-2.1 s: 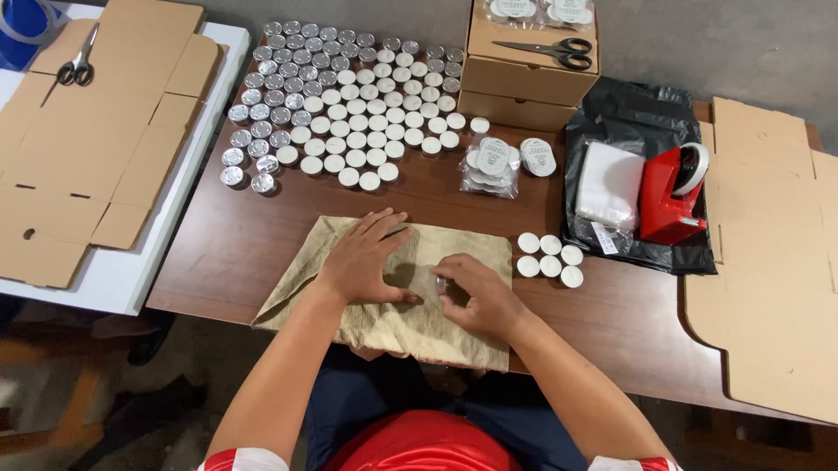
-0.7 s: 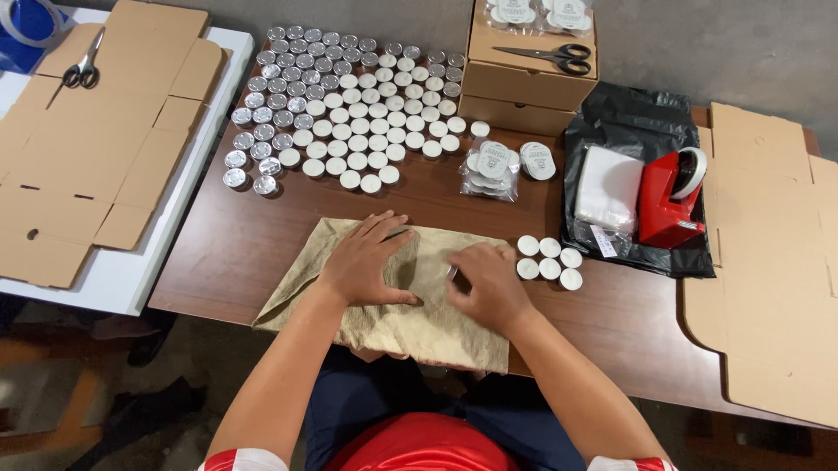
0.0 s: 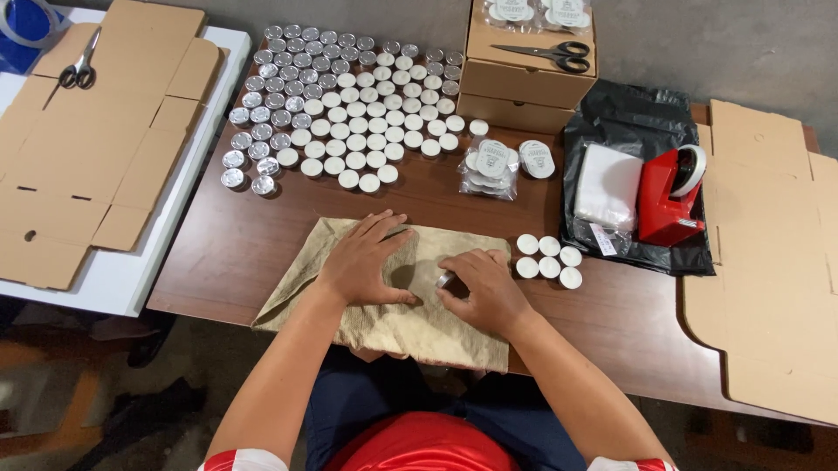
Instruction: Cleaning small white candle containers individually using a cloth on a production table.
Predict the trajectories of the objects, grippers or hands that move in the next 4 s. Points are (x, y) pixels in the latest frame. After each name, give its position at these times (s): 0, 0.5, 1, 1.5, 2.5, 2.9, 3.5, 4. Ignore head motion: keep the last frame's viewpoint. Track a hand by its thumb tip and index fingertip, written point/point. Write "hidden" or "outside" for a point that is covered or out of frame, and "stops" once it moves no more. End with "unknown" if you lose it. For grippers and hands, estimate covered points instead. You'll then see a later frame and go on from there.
white tealight candle in metal cup: (445, 279) (446, 278) (440, 286) (442, 286) (442, 279) (440, 281) (434, 301) (437, 298)
right hand: (441, 291)/(440, 266) (445, 291)/(448, 277) (436, 299)/(436, 273) (442, 297)/(435, 274) (444, 288)/(436, 271) (437, 292)/(438, 273) (432, 317)/(431, 293) (432, 313)/(434, 292)

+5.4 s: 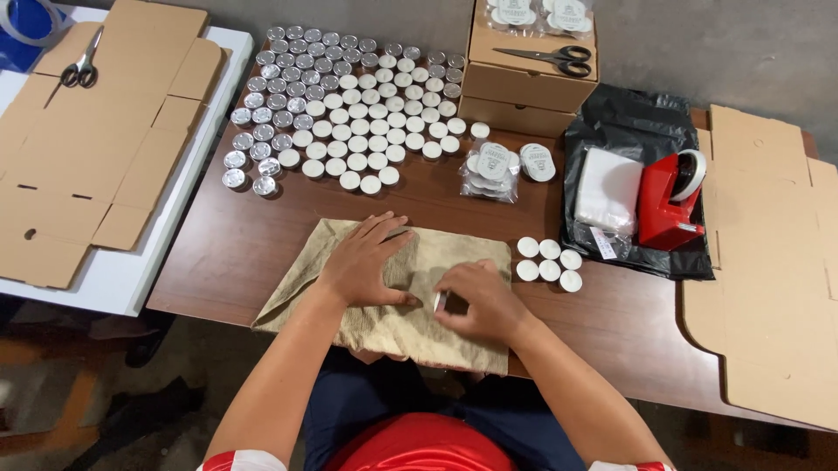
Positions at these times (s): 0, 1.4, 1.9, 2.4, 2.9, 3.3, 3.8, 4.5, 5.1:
white tealight candle in metal cup: (440, 302) (446, 281) (446, 287) (440, 293) (436, 307) (452, 274) (447, 288) (436, 303) (455, 274)
right hand: (431, 314)/(436, 295) (442, 295)/(440, 271) (443, 299)/(443, 277) (433, 308)/(433, 281) (434, 322)/(432, 296) (445, 286)/(451, 262) (440, 301)/(440, 277) (433, 314)/(429, 287) (450, 287)/(455, 265)

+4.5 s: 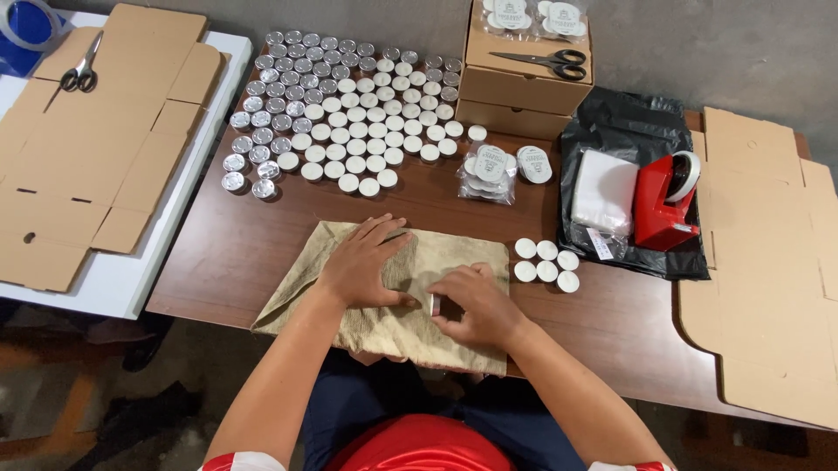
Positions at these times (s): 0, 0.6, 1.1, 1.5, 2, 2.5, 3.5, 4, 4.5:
white tealight candle in metal cup: (435, 305) (453, 277) (443, 285) (448, 285) (448, 279) (453, 273) (431, 300) (443, 277) (460, 265)
right hand: (432, 316)/(428, 289) (448, 289)/(453, 267) (443, 297)/(442, 275) (440, 302)/(438, 270) (441, 293)/(441, 265) (445, 289)/(446, 261) (424, 316)/(424, 293) (437, 293)/(443, 263) (452, 273)/(457, 248)

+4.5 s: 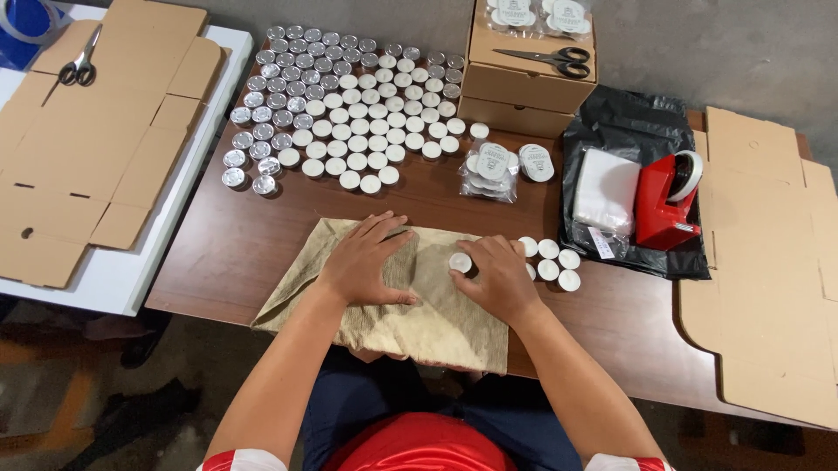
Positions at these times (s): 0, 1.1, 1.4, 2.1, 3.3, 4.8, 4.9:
white tealight candle in metal cup: (461, 263) (444, 282) (449, 273) (444, 281) (451, 267) (450, 269) (450, 274)
right hand: (453, 271)/(459, 246) (441, 295)/(441, 272) (448, 282)/(451, 263) (443, 294)/(441, 267) (447, 280)/(453, 258) (446, 281)/(452, 259) (444, 286)/(449, 262)

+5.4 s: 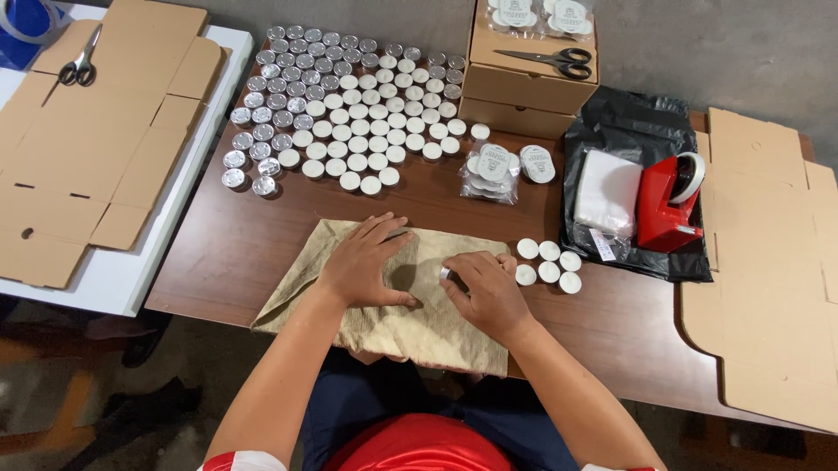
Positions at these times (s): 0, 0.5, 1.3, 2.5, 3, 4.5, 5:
white tealight candle in metal cup: (445, 273) (430, 304) (446, 271) stops
right hand: (443, 280)/(444, 265) (430, 318)/(428, 293) (445, 281)/(445, 263) (445, 281)/(450, 264) (450, 279)/(454, 259) stops

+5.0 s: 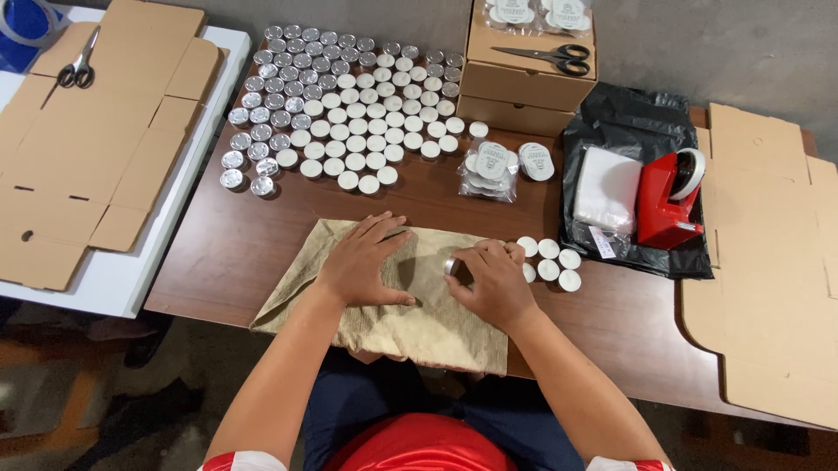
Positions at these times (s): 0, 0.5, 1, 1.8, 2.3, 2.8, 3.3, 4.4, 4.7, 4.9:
white tealight candle in metal cup: (450, 267) (451, 264) (434, 299) (441, 279) stops
right hand: (447, 277)/(454, 255) (449, 272)/(450, 254) (433, 309)/(429, 292) (442, 292)/(433, 269) (446, 290)/(430, 272) (448, 291)/(434, 259) (446, 291)/(433, 261) (438, 289)/(437, 254) (435, 293)/(431, 255) (440, 289)/(437, 250)

